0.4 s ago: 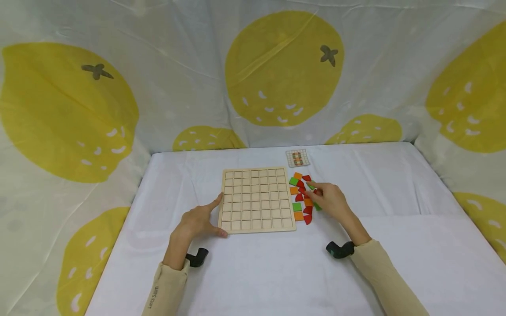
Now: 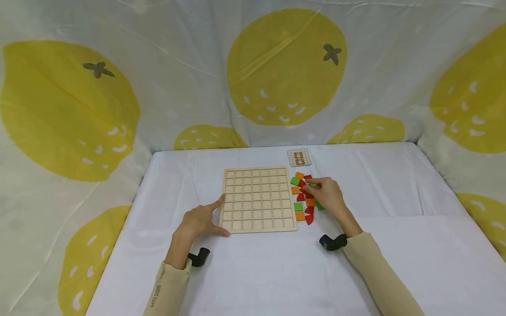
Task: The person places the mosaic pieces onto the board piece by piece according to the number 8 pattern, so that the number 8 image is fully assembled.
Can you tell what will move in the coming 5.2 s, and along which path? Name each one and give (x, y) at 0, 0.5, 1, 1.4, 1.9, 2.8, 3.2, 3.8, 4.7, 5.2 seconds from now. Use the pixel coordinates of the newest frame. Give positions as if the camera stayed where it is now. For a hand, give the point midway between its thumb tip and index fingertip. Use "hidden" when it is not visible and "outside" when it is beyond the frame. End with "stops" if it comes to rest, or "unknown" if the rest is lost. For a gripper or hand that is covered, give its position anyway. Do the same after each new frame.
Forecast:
red quarter-circle tile: (302, 183) (303, 183) (302, 182) (278, 180) (267, 180) stops
right hand: (299, 185) (300, 185) (297, 183) (273, 182) (262, 181) (261, 180) (261, 181) (294, 183) (294, 191) (295, 192)

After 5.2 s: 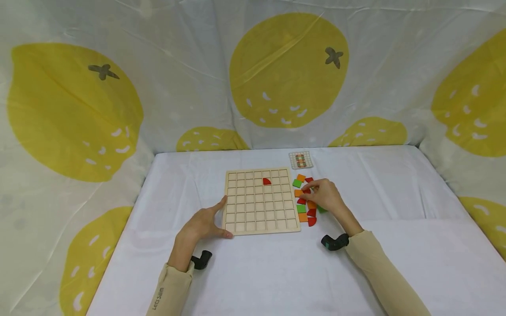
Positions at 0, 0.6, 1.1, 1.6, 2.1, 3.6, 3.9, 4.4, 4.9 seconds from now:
orange square tile: (298, 193) (299, 194) (300, 194) (298, 193) (291, 186) (257, 181) stops
right hand: (296, 194) (295, 194) (298, 196) (295, 194) (287, 188) (254, 180) (254, 181) (254, 180) (280, 179)

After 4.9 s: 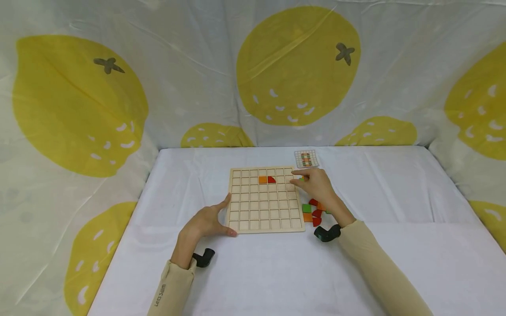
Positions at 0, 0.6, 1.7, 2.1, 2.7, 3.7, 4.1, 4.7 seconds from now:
red quarter-circle tile: (315, 179) (315, 179) (314, 184) (312, 185) (311, 186) (270, 178) (258, 179) (253, 180)
right hand: (285, 178) (309, 181) (311, 187) (308, 186) (309, 189) (267, 180) (254, 180) (249, 180)

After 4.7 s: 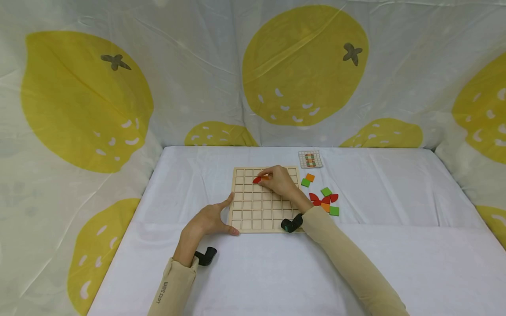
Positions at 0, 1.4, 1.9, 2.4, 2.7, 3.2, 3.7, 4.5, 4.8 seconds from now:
green square tile: (305, 183) hidden (306, 183) (306, 182) (306, 184) (307, 185) (297, 184) (277, 187) (276, 187)
right hand: (253, 180) (284, 180) (301, 182) (303, 184) (304, 186) (305, 187) (294, 186) (274, 188) (274, 187)

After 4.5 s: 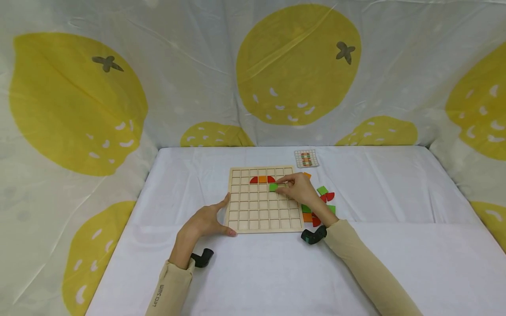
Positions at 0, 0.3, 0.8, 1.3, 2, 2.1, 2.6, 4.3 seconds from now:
right hand: (270, 188) (270, 187) (268, 186) (267, 186) (272, 184) (277, 183) (302, 188) (314, 192)

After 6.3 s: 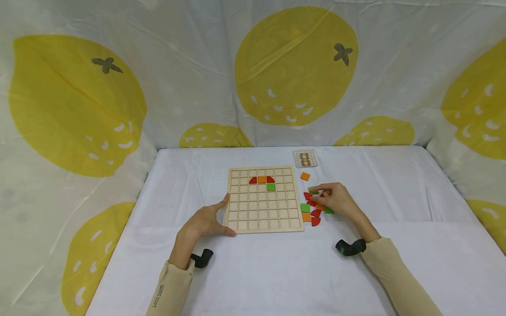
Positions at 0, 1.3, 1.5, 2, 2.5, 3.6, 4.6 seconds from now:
red quarter-circle tile: (308, 196) (305, 193) (306, 194) (311, 196) (306, 193) (274, 196) (271, 195)
right hand: (306, 197) (298, 195) (300, 197) (306, 197) (300, 197) (268, 197) (296, 190)

